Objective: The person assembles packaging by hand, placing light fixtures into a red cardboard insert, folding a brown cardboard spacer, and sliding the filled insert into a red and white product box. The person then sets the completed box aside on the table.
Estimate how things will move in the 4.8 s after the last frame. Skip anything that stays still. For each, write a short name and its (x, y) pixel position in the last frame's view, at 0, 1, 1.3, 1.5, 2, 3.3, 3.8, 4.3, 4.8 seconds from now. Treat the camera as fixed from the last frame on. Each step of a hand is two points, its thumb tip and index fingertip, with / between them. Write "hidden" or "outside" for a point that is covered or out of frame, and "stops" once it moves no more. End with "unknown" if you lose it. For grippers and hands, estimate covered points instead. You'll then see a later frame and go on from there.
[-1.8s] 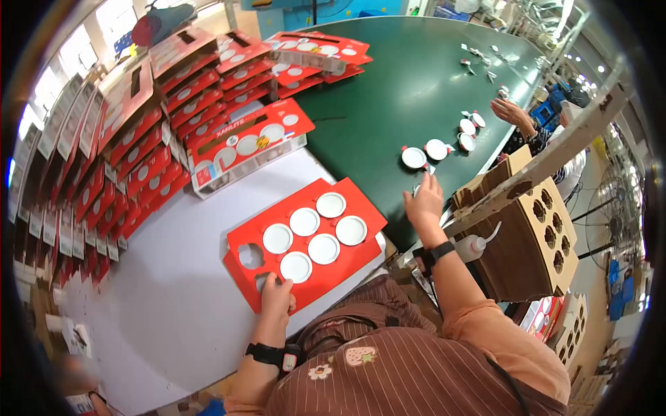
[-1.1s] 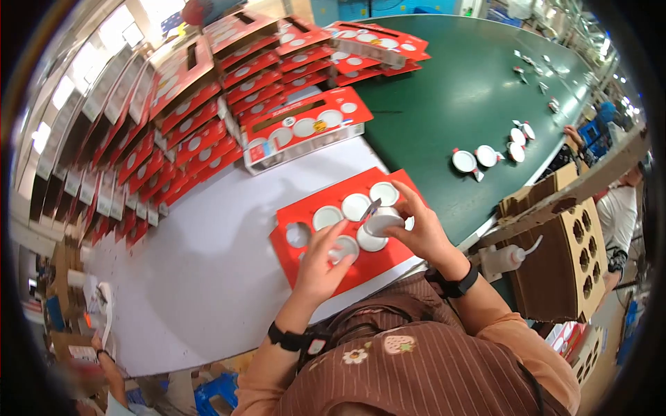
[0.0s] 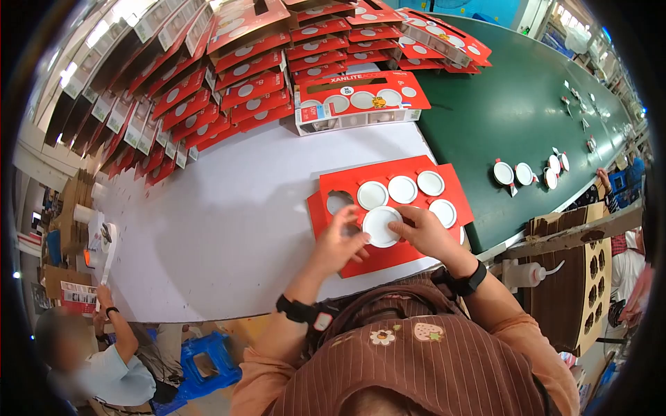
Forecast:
red cardboard insert with white lights: (390, 211) (392, 223) (394, 222) (391, 216) (388, 219) (374, 203) stops
round white light fixture: (382, 226) (350, 226) (351, 232) (349, 229) (344, 232) (334, 209) stops
round white light fixture: (504, 173) (504, 173) (504, 173) (504, 173) (504, 173) (485, 178) (438, 177) (396, 228) (368, 225)
left hand: (364, 233)/(354, 208) (328, 223)/(336, 219) (330, 236)/(337, 228) (331, 229)/(339, 220) (329, 235)/(335, 224) (305, 211)/(304, 195) (357, 210)/(354, 175) (403, 236)/(405, 204) (373, 243)/(367, 210)
right hand: (391, 224)/(392, 221) (358, 224)/(367, 218) (361, 225)/(366, 221) (358, 222)/(367, 216) (359, 230)/(364, 225) (489, 177)/(499, 184) (458, 180)/(473, 149) (415, 237)/(422, 213) (405, 251)/(408, 238)

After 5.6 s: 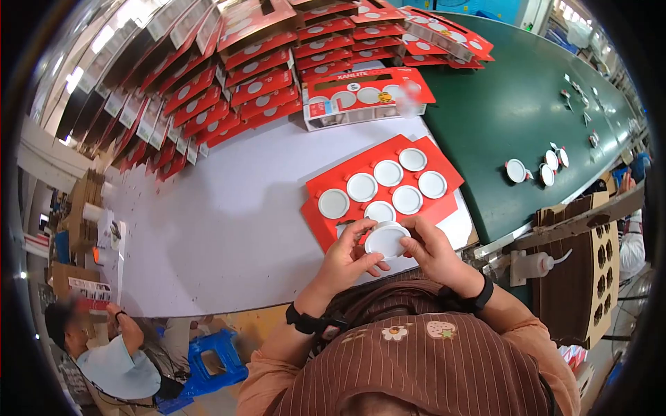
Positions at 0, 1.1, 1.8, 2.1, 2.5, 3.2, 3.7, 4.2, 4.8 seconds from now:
red cardboard insert with white lights: (382, 194) (393, 197) (395, 196) (398, 195) (401, 190) (397, 197) (402, 197) (404, 189) (401, 188)
round white light fixture: (333, 203) (352, 200) (354, 202) (355, 204) (356, 203) (354, 202) (355, 202) (358, 207) (358, 207)
round white light fixture: (387, 240) (389, 222) (381, 229) stops
left hand: (378, 256)/(374, 222) (359, 237)/(362, 223) (365, 245)/(365, 226) (365, 243)/(364, 226) (366, 244)/(367, 231) (364, 242)/(371, 229) (367, 252)/(372, 240) (371, 249)/(380, 246) (370, 248)/(372, 243)
right hand: (401, 241)/(401, 228) (400, 214)/(404, 212) (391, 221)/(397, 223) (388, 224)/(395, 221) (389, 226)/(390, 215) (393, 237)/(395, 221) (398, 246)/(392, 227) (405, 258)/(395, 242) (412, 258)/(402, 241)

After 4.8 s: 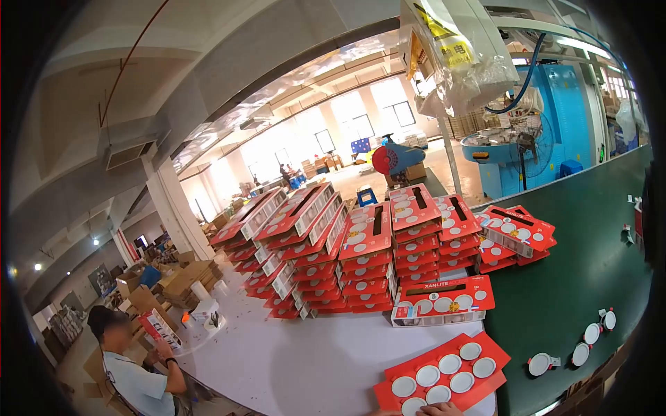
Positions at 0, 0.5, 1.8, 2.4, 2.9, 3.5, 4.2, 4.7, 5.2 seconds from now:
red cardboard insert with white lights: (444, 379) (444, 379) (445, 384) (450, 384) (438, 385) (427, 371) (437, 384) (436, 383) (432, 391)
round white light fixture: (404, 386) (404, 386) (404, 386) (410, 397) (402, 405) (401, 407) hidden hidden outside
round white light fixture: (414, 407) (414, 407) (414, 407) (421, 414) outside (428, 409) hidden hidden outside
left hand: (399, 414)/(404, 412) (398, 411)/(403, 408) outside (447, 358)/(433, 354) (435, 354)/(422, 352) (413, 344)/(413, 347) (425, 349)/(422, 347) (431, 347)/(422, 323) (426, 352)/(420, 343)
right hand: outside/(422, 414) outside/(422, 414) (480, 400)/(492, 391) (479, 379)/(493, 375) (457, 379)/(469, 359) (439, 347)/(443, 345) (452, 349)/(454, 350) (458, 352)/(459, 355) (453, 355)/(461, 341)

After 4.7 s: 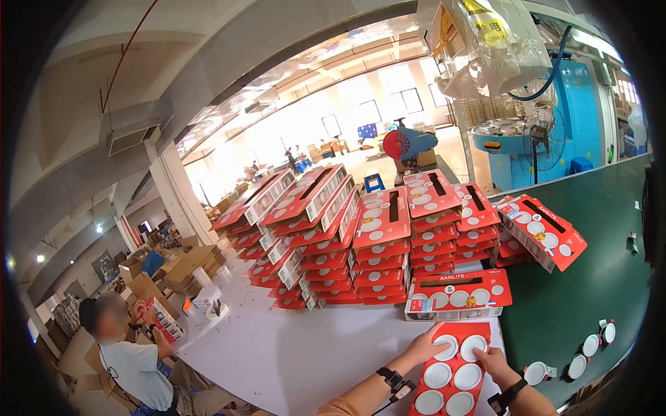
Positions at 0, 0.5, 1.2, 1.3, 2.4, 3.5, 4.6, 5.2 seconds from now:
red cardboard insert with white lights: (451, 383) (446, 390) (441, 395) (440, 394) (433, 401) (442, 404) (441, 395) (435, 400)
red and white product box: (457, 294) (457, 294) (457, 294) (456, 295) (458, 307) (447, 314) (446, 314) (447, 327)
left hand: (449, 345)/(440, 319) (443, 350)/(436, 339) (439, 356)/(435, 349) (439, 355)/(434, 348) (421, 362)/(415, 352) (434, 366)/(434, 362) (438, 352)/(443, 342) (424, 368)/(432, 362)
right hand: (475, 351)/(475, 354) (470, 354)/(478, 339) (507, 298)/(501, 286) (504, 300)/(498, 291) (440, 319)/(442, 317) (428, 348)/(430, 343) (465, 360)/(474, 362) (461, 371)/(464, 379)

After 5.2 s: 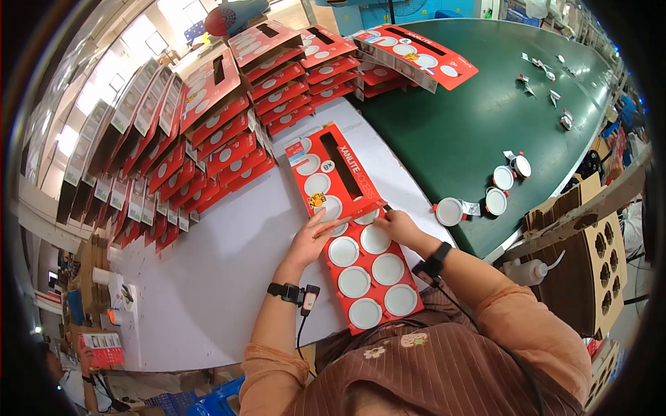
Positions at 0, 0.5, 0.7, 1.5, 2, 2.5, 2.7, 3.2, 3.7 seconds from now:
red cardboard insert with white lights: (366, 262) (376, 284) (381, 289) (380, 287) (350, 289) (333, 287) (332, 288) (316, 294) (306, 301)
round white light fixture: (365, 313) (366, 311) (365, 304) (367, 303) (331, 297) (315, 295) (314, 295) (299, 295) (289, 299)
round white light fixture: (401, 300) (402, 298) (402, 290) (402, 290) (367, 295) (350, 296) (349, 297) (331, 305) (319, 314)
red and white product box: (333, 175) (346, 211) (349, 211) (341, 213) (341, 213) (327, 202) (326, 203) (328, 209) (334, 219)
left hand: (332, 232)/(337, 221) (342, 271)/(340, 251) (347, 272)/(331, 265) (355, 299)/(343, 303) (324, 306)/(316, 305) (301, 306)/(302, 305) (308, 316)/(311, 310) (293, 312)/(290, 301) (280, 314)/(279, 303)
right hand: (376, 220)/(385, 228) (400, 270)/(411, 268) (397, 256)/(411, 260) (401, 281)/(417, 278) (390, 245)/(396, 245) (342, 186)/(345, 180) (344, 182)/(348, 176) (347, 208)/(361, 203) (369, 155)/(373, 148)

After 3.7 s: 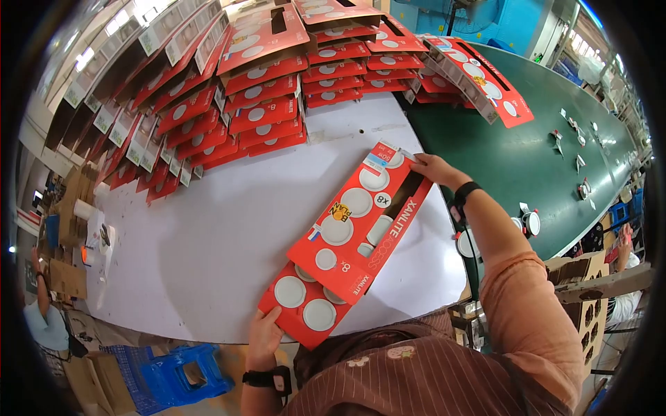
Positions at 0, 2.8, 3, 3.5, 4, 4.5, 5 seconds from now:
red and white product box: (363, 220) (156, 260) stops
red cardboard insert with eight empty holes: hidden hidden hidden (555, 323) (447, 274) (416, 300) (393, 296)
left hand: (277, 306)/(276, 292) (284, 277)/(288, 266) (426, 346)/(426, 270) (504, 334)/(502, 251) (411, 267)/(420, 238) (411, 274)/(426, 203) (400, 234)/(404, 216)

